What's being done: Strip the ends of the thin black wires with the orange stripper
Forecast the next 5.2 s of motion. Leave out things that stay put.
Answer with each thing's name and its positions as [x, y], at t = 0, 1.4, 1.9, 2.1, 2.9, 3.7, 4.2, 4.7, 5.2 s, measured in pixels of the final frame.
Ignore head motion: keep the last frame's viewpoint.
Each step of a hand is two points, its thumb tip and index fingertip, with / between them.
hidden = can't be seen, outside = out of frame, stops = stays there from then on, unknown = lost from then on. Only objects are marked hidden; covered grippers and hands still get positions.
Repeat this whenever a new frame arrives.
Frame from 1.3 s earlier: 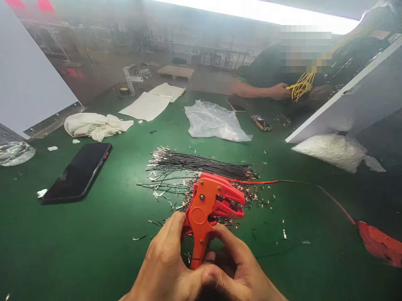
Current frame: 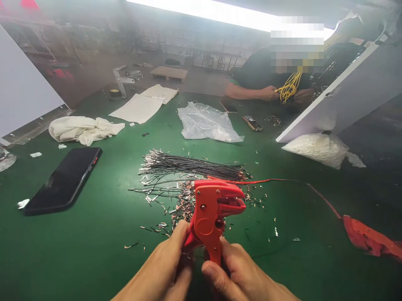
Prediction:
orange and red wire stripper: [207, 222] [204, 231] [204, 232] [203, 232] [201, 238] [199, 236] [177, 214] [182, 215] [181, 219]
left hand: [206, 261]/[211, 230] outside/[220, 240] [217, 297]/[212, 238] outside/[214, 259] outside/[212, 289] [227, 298]/[223, 278] [203, 243]/[196, 237] [206, 246]/[201, 245] [208, 251]/[203, 243]
right hand: [204, 269]/[189, 250] [235, 235]/[211, 231] [232, 234]/[212, 232] [234, 235]/[212, 232] [223, 239]/[206, 241] [220, 237]/[200, 233] [229, 213]/[223, 201] unknown

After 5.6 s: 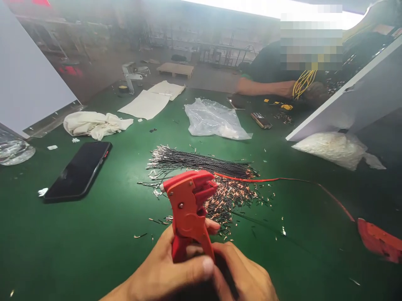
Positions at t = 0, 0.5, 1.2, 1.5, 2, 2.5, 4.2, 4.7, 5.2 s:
orange and red wire stripper: [188, 219] [188, 214] [175, 207] [187, 211] [174, 201] [194, 217] hidden [193, 216] [193, 217]
thin black wire: [286, 238] [262, 226] [240, 215] [243, 212] [250, 208] [244, 202] hidden hidden [254, 215]
left hand: [212, 265]/[212, 229] [208, 255]/[212, 236] [193, 233]/[192, 248] [201, 263]/[211, 244] [184, 231]/[186, 252] [200, 294]/[214, 250] unknown
right hand: [211, 265]/[205, 257] [231, 222]/[236, 227] [244, 218]/[246, 222] [249, 212]/[251, 224] [256, 205]/[257, 218] [252, 209]/[240, 207] unknown

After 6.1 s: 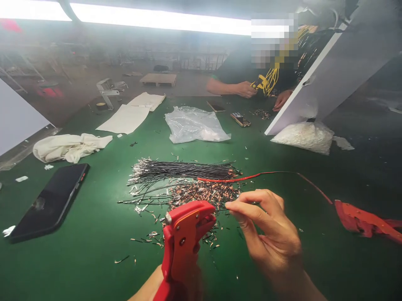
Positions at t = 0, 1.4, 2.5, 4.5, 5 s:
orange and red wire stripper: [184, 251] hidden [176, 252] hidden [131, 233]
thin black wire: [222, 209] [220, 217] [217, 210] [220, 211] [262, 210]
right hand: [241, 208]/[228, 210] [236, 212]/[222, 215] [233, 213]/[221, 213] [230, 209]/[224, 214] [198, 274]/[194, 242]

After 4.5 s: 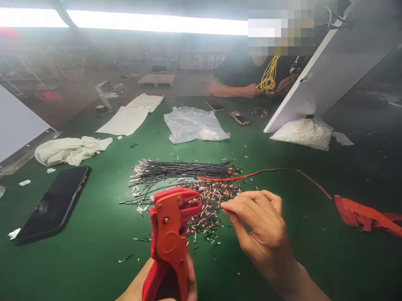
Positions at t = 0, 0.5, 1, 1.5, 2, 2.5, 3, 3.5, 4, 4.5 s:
orange and red wire stripper: hidden [133, 232] [140, 268] [255, 182] [313, 172] [314, 175] [256, 181] [254, 185] [252, 184] [235, 196]
thin black wire: [219, 209] [260, 207] [260, 207] [260, 207] [243, 202] [235, 169] [211, 202] [150, 243] [131, 227] [93, 250]
right hand: [229, 207]/[224, 212] [199, 270]/[194, 239] [175, 287]/[185, 243] [237, 231]/[229, 217] [267, 211]/[273, 177] [270, 217]/[271, 184] [246, 235]/[230, 205] [240, 237]/[227, 200] [241, 240]/[227, 202] [249, 229]/[220, 208]

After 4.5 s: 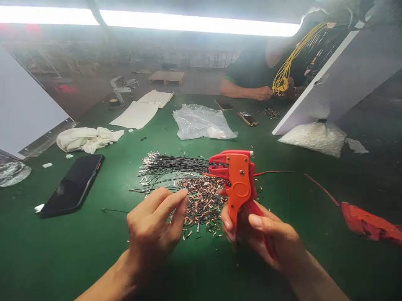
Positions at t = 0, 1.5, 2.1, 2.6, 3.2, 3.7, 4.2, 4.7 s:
orange and red wire stripper: [240, 189] [228, 214] [228, 215] [228, 219] [231, 217] [227, 218] [253, 196] [225, 208]
thin black wire: [124, 212] [109, 216] [105, 214] [109, 211] [117, 204] [116, 200] [146, 210] [147, 211]
left hand: [180, 200]/[186, 198] [175, 203]/[184, 196] [180, 204]/[188, 199] [179, 201]/[186, 198] [181, 204]/[187, 199] [176, 197]/[181, 195] [196, 217]/[203, 214] [198, 224]/[204, 221]
right hand: [252, 219]/[225, 200] [238, 251]/[214, 229] [235, 251]/[217, 238] [227, 250]/[222, 252] [228, 243]/[229, 254] [243, 256]/[211, 254] [228, 211]/[227, 206] [220, 227]/[214, 223]

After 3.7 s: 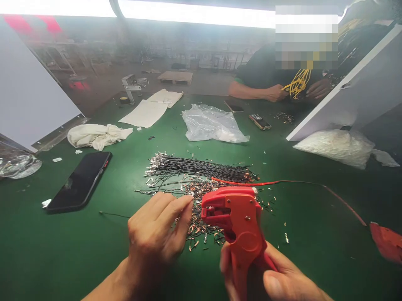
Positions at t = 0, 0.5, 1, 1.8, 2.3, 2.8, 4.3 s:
orange and red wire stripper: [244, 234] [274, 210] [239, 221] [255, 198] [245, 214] [260, 205] [235, 219]
thin black wire: [126, 217] [149, 226] [152, 225] [145, 254] [154, 227] [139, 213] [132, 241]
left hand: [186, 205]/[192, 204] [206, 229]/[215, 227] [209, 237]/[216, 233] [210, 240]/[215, 233] [213, 243]/[221, 231] [188, 209]/[195, 206] [200, 230]/[206, 224]
right hand: [268, 289]/[223, 275] [244, 225]/[242, 219] [233, 241]/[227, 237] [251, 210]/[249, 201] [232, 229]/[228, 234] [251, 235]/[238, 224] [227, 256]/[217, 238]

